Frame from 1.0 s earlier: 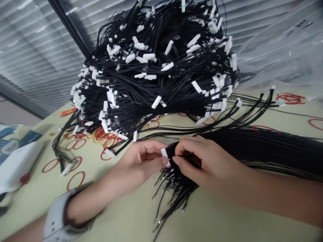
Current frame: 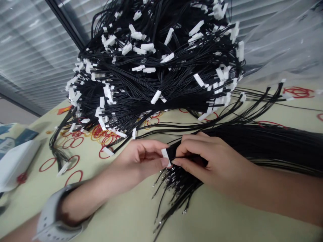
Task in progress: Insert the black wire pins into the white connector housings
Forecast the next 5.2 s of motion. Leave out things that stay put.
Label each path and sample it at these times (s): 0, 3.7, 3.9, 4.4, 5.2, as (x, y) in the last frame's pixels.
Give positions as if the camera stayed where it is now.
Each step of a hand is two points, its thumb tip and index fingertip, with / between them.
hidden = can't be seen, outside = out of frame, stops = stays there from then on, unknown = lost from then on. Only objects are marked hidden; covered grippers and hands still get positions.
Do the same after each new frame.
white connector with black wires: (168, 156) hidden outside stops
white connector with black wires: (135, 134) (135, 134) (137, 131) (135, 135) (138, 140)
left hand: (173, 162)/(178, 157) (145, 134)/(138, 134) (134, 132)/(134, 131) (134, 137)/(135, 134) (136, 143)/(137, 140)

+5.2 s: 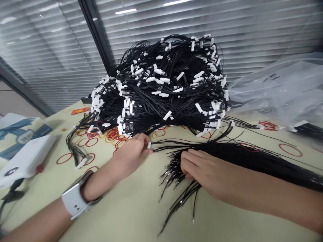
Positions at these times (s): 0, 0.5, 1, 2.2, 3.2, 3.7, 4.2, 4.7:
white connector with black wires: (150, 145) (154, 142) (163, 154) (165, 157) stops
single black wire with metal pin: (188, 175) (207, 184) (209, 188) (209, 190) (210, 193) (210, 192) (209, 192) (208, 193)
left hand: (149, 147)/(148, 145) (158, 146)/(158, 143) (165, 155)/(168, 152) (168, 159)/(170, 155) (172, 161)/(177, 156) (173, 159)/(178, 155) (171, 157)/(174, 155) (172, 159)/(174, 156)
right hand: (207, 172)/(190, 178) (184, 153)/(185, 159) (177, 152)/(176, 158) (179, 158)/(179, 163) (178, 158)/(177, 162) (178, 155)/(175, 157) (180, 155)/(179, 158) (181, 159)/(177, 161)

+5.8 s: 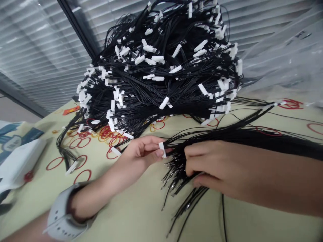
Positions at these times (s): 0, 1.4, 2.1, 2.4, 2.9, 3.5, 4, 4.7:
white connector with black wires: (163, 149) (162, 151) (163, 152) (163, 152) (163, 152) (164, 153) (165, 154) (168, 157)
single black wire with metal pin: (223, 202) (240, 197) (244, 197) (252, 199) (252, 199) (253, 202) (255, 211) (257, 225)
left hand: (168, 151)/(169, 146) (168, 151)/(171, 146) (168, 154)/(171, 149) (168, 154)/(171, 149) (169, 154)/(172, 149) (169, 154)/(171, 150) (170, 157)/(172, 152) (174, 158)/(175, 154)
right hand: (195, 171)/(194, 178) (186, 152)/(193, 162) (188, 150)/(196, 160) (187, 151)/(195, 160) (187, 150)/(195, 159) (187, 152)/(193, 161) (183, 153)/(189, 162) (184, 159)/(183, 167)

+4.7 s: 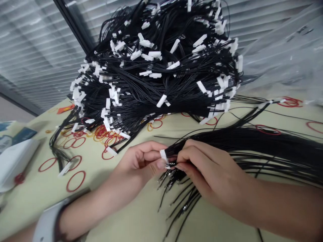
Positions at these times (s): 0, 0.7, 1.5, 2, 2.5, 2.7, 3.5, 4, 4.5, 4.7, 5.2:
single black wire with metal pin: (259, 232) (260, 235) (262, 234) (261, 235) (258, 225) (257, 220) (257, 219) (259, 227) stops
left hand: (171, 159)/(173, 155) (176, 164)/(173, 157) (172, 160)/(171, 156) (175, 166)/(173, 161) (169, 158)/(169, 154) (169, 157)/(168, 153) (168, 159)/(169, 155) (171, 163)/(173, 160) (169, 155)/(171, 151) (169, 158)/(171, 152) (170, 161)/(174, 155)
right hand: (181, 160)/(181, 168) (182, 158)/(184, 168) (181, 160)/(179, 163) (182, 164)/(178, 170) (183, 155)/(177, 160) (181, 157)/(179, 163) (179, 160)/(184, 169) (181, 162)/(179, 168) (182, 153)/(178, 154) (181, 157)/(177, 161) (182, 157)/(177, 163)

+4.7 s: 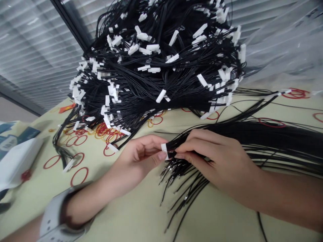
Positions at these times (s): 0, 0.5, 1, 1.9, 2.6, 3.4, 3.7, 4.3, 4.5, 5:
white connector with black wires: (165, 151) (167, 153) (167, 155) (172, 163) (173, 161) (172, 159) (161, 147) (158, 144) stops
single black wire with metal pin: (259, 217) (260, 217) (262, 221) (262, 192) stops
single black wire with metal pin: hidden hidden hidden (166, 133) (171, 130) (175, 129) (188, 95) (180, 143) (181, 144) (179, 146)
left hand: (169, 153)/(171, 147) (170, 156)/(174, 150) (171, 158)/(175, 153) (170, 167)/(177, 164) (172, 165)/(177, 161) (172, 161)/(177, 157) (166, 148)/(168, 145) (163, 144)/(164, 139) stops
right hand: (181, 151)/(177, 156) (182, 151)/(177, 157) (182, 156)/(175, 161) (178, 135)/(178, 131) (181, 129)/(184, 132) (193, 127)/(189, 131) (193, 98)/(187, 96) (190, 144)/(188, 150) (190, 144)/(190, 150) (189, 146)/(185, 151)

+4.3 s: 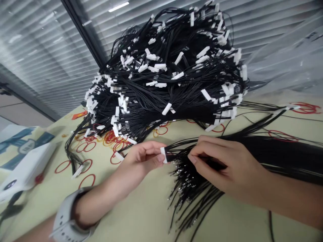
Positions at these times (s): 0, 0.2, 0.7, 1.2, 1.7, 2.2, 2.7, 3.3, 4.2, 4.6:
white connector with black wires: (164, 155) (164, 154) (164, 154) (164, 155) (165, 156) (175, 168) (177, 157) (171, 140) (162, 153) (161, 153)
single black wire with metal pin: (186, 155) (186, 156) (184, 158) (185, 157) (184, 158) (182, 170) (187, 152) hidden hidden hidden
left hand: (169, 156)/(170, 150) (169, 155)/(170, 151) (169, 155)/(170, 150) (169, 155)/(169, 150) (169, 157)/(171, 151) (177, 174)/(182, 170) (178, 159)/(189, 149) (179, 144)/(175, 145) (166, 152)/(169, 154) (165, 152)/(165, 157)
right hand: (195, 157)/(194, 163) (195, 157)/(195, 163) (194, 159)/(191, 164) (196, 159)/(192, 164) (195, 161)/(194, 168) (191, 171)/(187, 175) (194, 153)/(195, 157) (218, 229)/(219, 230) (192, 151)/(196, 159) (191, 154)/(191, 161)

